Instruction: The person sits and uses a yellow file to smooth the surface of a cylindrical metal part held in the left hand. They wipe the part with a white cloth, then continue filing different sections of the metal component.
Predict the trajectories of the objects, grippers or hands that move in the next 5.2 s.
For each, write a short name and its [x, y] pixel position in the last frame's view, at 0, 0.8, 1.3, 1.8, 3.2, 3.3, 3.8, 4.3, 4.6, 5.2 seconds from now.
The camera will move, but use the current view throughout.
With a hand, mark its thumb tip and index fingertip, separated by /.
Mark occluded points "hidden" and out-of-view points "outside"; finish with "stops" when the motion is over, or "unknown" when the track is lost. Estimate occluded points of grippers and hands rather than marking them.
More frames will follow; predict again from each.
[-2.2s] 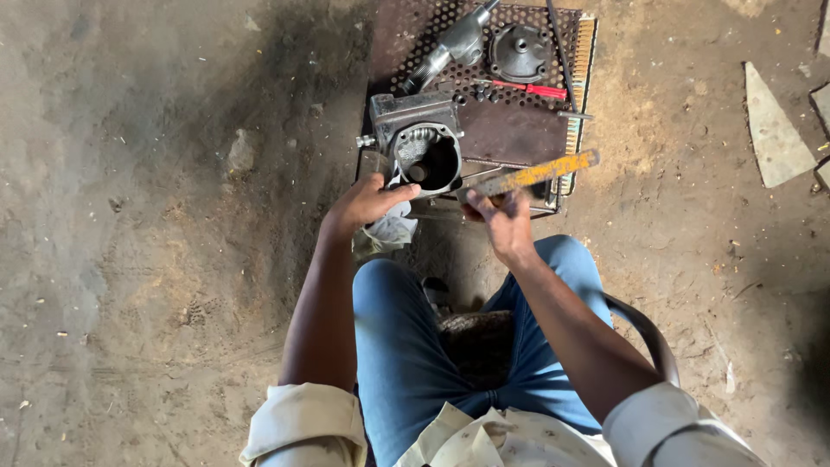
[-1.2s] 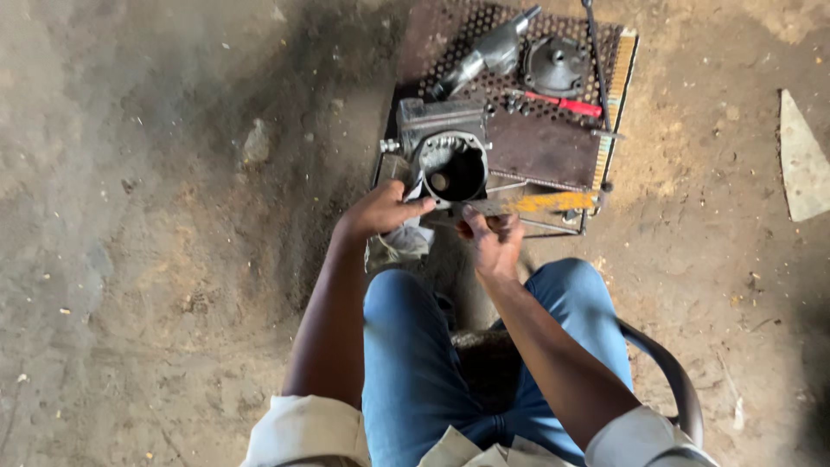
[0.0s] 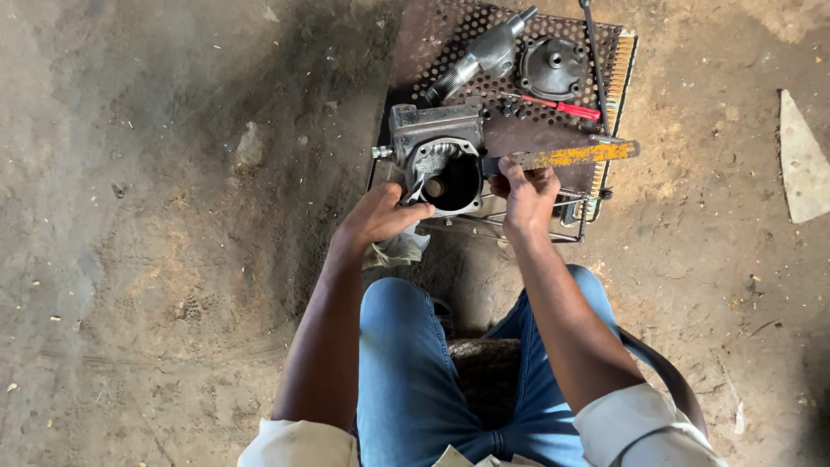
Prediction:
yellow flat file blade: [560, 157] [539, 137] [525, 129] [504, 126] [551, 149] [553, 149] [537, 154] stops
white cloth: [399, 246] [400, 246] [402, 245] [400, 248] [396, 240] [409, 241] [484, 247] [564, 202] [513, 278] [530, 279]
left hand: [434, 210]/[402, 205] [432, 213]/[408, 214] [433, 211]/[406, 216] [432, 214]/[407, 215] [418, 206]/[406, 206] [430, 205]/[411, 198] [484, 201]/[480, 188] [497, 282]/[465, 229] [483, 288]/[469, 243] [533, 289]/[525, 236]
right hand: [505, 160]/[513, 160] [481, 141]/[488, 145] [469, 135]/[493, 133] [449, 141]/[462, 142] [516, 164]/[518, 178] [518, 161]/[521, 176] [491, 277]/[501, 217] [562, 217]/[568, 192] [508, 286]/[510, 259] [532, 274]/[538, 260]

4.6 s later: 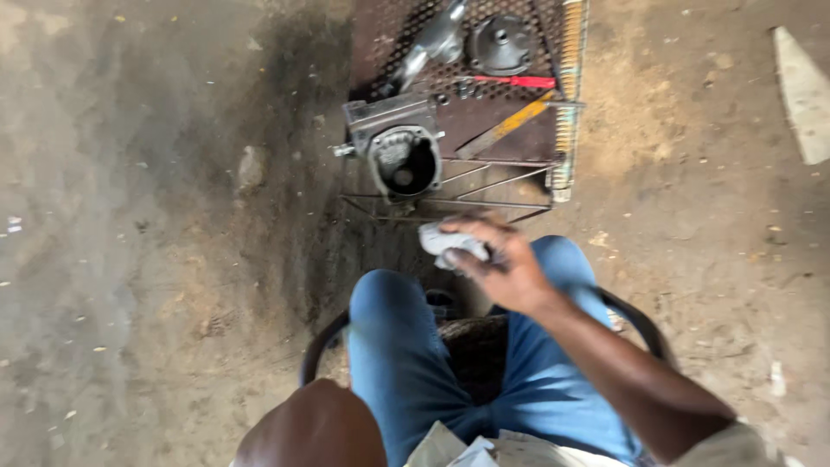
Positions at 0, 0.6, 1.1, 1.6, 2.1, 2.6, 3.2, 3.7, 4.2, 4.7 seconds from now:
white cloth: [453, 244] [472, 243] [452, 286] [446, 248] [385, 197] [373, 188] [370, 188] [368, 187] [402, 341] [455, 400]
splined metal shaft with bulbous middle: [436, 39] [436, 39] [436, 39] [436, 39] [436, 39] [436, 39] [426, 40] [429, 34] [437, 88] [367, 239]
left hand: [414, 254]/[391, 212] [438, 242]/[406, 189] [482, 264]/[473, 232] [413, 203]/[421, 215] [406, 185]/[401, 201] [387, 182]/[373, 165] [392, 183]/[378, 164] [388, 178]/[369, 172] [436, 320]/[425, 314] [301, 259]/[379, 248]
right hand: [451, 252]/[446, 225] [469, 238]/[475, 224] [452, 295]/[442, 273] [461, 254]/[444, 252] [475, 234]/[485, 220] [439, 15]/[445, 35] [428, 1]/[452, 9] outside [472, 19]/[458, 34] [362, 166]/[356, 177]

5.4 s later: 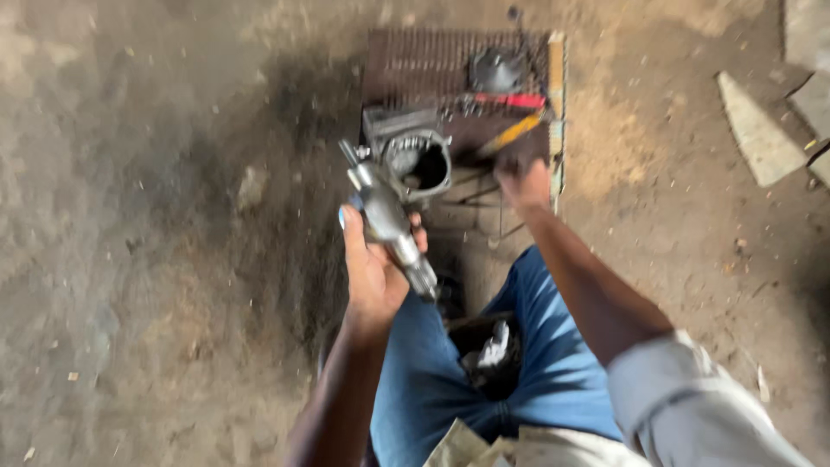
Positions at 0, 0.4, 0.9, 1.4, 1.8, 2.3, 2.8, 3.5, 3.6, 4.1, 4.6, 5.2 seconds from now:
yellow flat file blade: [510, 135] [578, 128] [552, 206] [574, 288] [573, 325] [556, 356] [547, 351] [523, 352] [525, 363] [540, 326] [532, 333] [529, 343]
splined metal shaft with bulbous middle: [384, 214] [415, 192] [423, 198] [407, 215] [395, 214] [392, 209] [398, 209] [378, 211] [374, 210] stops
left hand: [339, 210]/[392, 199] [386, 202]/[426, 187] [386, 208]/[442, 203] [346, 232]/[424, 183] [330, 232]/[410, 184] [333, 225]/[402, 186] [343, 224]/[413, 207] [323, 226]/[391, 200] [318, 223]/[385, 200] [307, 227]/[379, 187] [310, 228]/[390, 184] [308, 233]/[386, 185]
right hand: [497, 161]/[514, 158] [534, 152]/[591, 136] [541, 243]/[545, 236] [492, 309]/[503, 306] [501, 312]/[502, 291] [472, 317]/[486, 303] [466, 302]/[484, 294] [446, 294]/[462, 287] [444, 295]/[463, 288] [460, 293]/[476, 280] [457, 298]/[474, 287] [452, 299]/[468, 288]

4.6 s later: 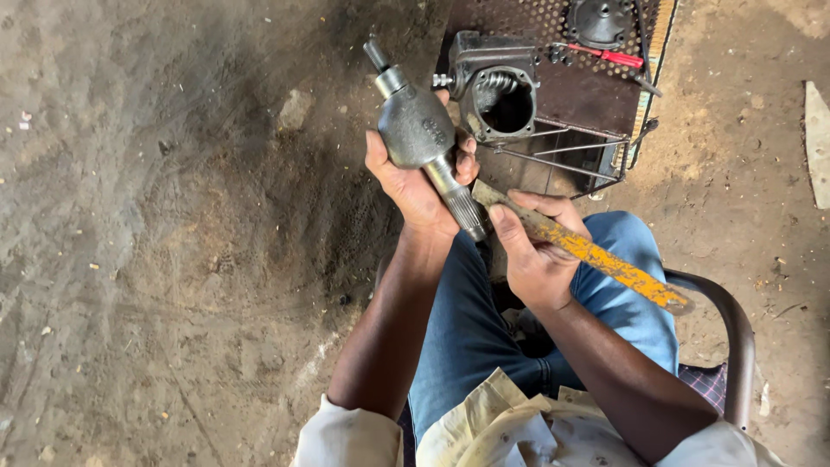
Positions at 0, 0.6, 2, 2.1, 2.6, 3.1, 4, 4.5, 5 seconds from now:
yellow flat file blade: [581, 248] [580, 254] [605, 260] [604, 260] [601, 267] [583, 261] [592, 250] [614, 232] [602, 243]
right hand: [501, 218]/[521, 207] [499, 215]/[517, 204] [510, 232]/[529, 219] [509, 234]/[527, 220] [505, 230]/[522, 219] [497, 214]/[515, 205] [495, 206]/[512, 197] [516, 212]/[540, 200] [508, 227]/[525, 211]

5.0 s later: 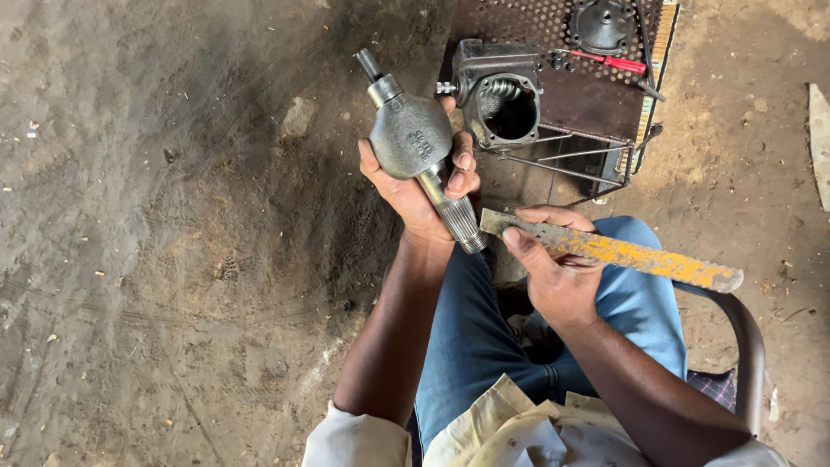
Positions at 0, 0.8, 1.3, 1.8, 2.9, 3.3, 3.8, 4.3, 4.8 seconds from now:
yellow flat file blade: [610, 250] [590, 259] [587, 255] [587, 268] [588, 244] [575, 239] [595, 235] [584, 255] [586, 268]
left hand: [351, 145]/[450, 104] [357, 148]/[452, 114] [351, 149]/[453, 110] [346, 148]/[449, 117] [356, 136]/[445, 119] [357, 132]/[453, 121] [348, 139]/[444, 125] [357, 139]/[454, 126] [351, 143]/[445, 126]
right hand: [515, 235]/[531, 219] [504, 228]/[518, 215] [501, 224]/[516, 211] [492, 224]/[507, 213] [493, 221]/[505, 209] [488, 214]/[498, 201] [511, 221]/[527, 202] [495, 223]/[506, 208] [495, 220]/[508, 209]

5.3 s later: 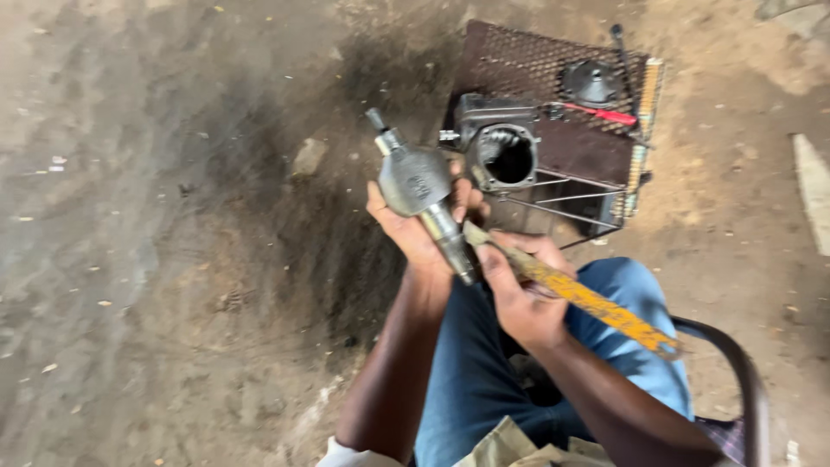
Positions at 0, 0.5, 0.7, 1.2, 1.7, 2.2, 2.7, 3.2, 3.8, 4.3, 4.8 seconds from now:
yellow flat file blade: [571, 291] [581, 305] [573, 294] [588, 313] [591, 296] [578, 307] [576, 307] [569, 300] [591, 303] [578, 309] [570, 290]
right hand: [488, 258]/[500, 248] [489, 258]/[501, 247] [489, 254]/[501, 245] [494, 263]/[506, 255] [504, 269]/[517, 254] [491, 271]/[502, 258] [487, 260]/[500, 251] [484, 262]/[494, 253] [502, 273]/[513, 259] [491, 265]/[504, 253] [490, 257]/[501, 246]

